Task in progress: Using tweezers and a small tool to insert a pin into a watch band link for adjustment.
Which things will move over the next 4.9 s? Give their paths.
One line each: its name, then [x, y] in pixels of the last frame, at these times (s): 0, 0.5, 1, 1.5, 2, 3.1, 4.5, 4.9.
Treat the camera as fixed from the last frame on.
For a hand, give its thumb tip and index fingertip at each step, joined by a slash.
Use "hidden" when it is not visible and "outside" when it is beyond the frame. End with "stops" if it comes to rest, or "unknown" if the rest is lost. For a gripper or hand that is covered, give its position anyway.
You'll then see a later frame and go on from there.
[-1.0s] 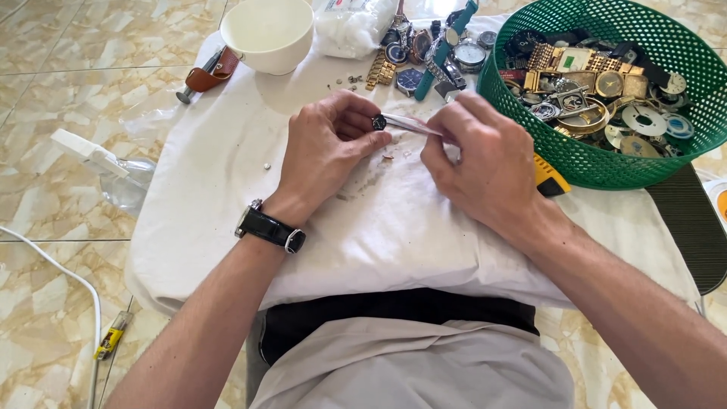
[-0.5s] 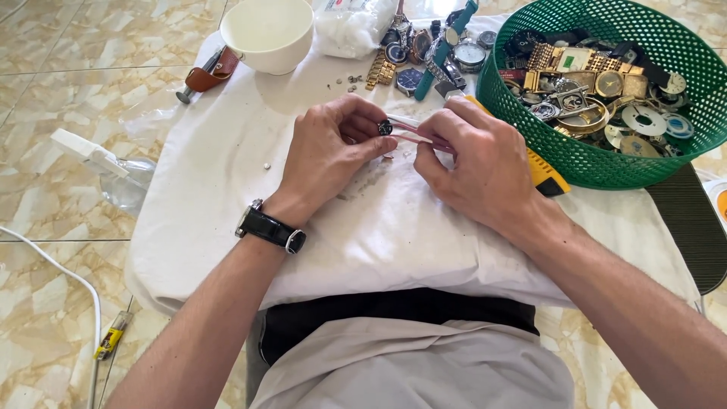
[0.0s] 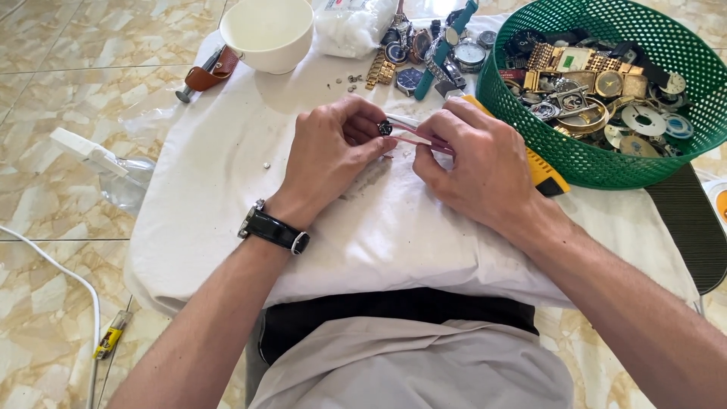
small black watch dial: [384, 127] [385, 129] [386, 129] [385, 129] [384, 126] [373, 116] stops
left hand: [394, 146]/[386, 123] [391, 147]/[387, 123] [392, 146]/[388, 124] [392, 146]/[388, 124] [392, 144]/[387, 122] [384, 131]/[376, 111] stops
right hand: [423, 143]/[424, 134] [421, 145]/[422, 136] [421, 144]/[423, 138] [421, 141]/[422, 140] [421, 135]/[425, 131] [424, 141]/[431, 147] stops

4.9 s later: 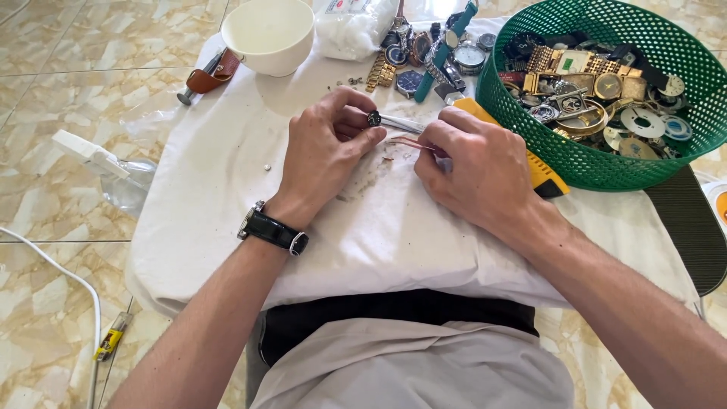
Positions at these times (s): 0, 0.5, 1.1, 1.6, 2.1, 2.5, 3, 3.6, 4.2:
right hand: [423, 145]/[427, 151] [420, 145]/[424, 151] [421, 147]/[425, 149] [423, 143]/[427, 150] [422, 142]/[426, 150] [421, 145]/[425, 150] [421, 143]/[427, 149] [424, 140]/[421, 141] [427, 139]/[423, 135]

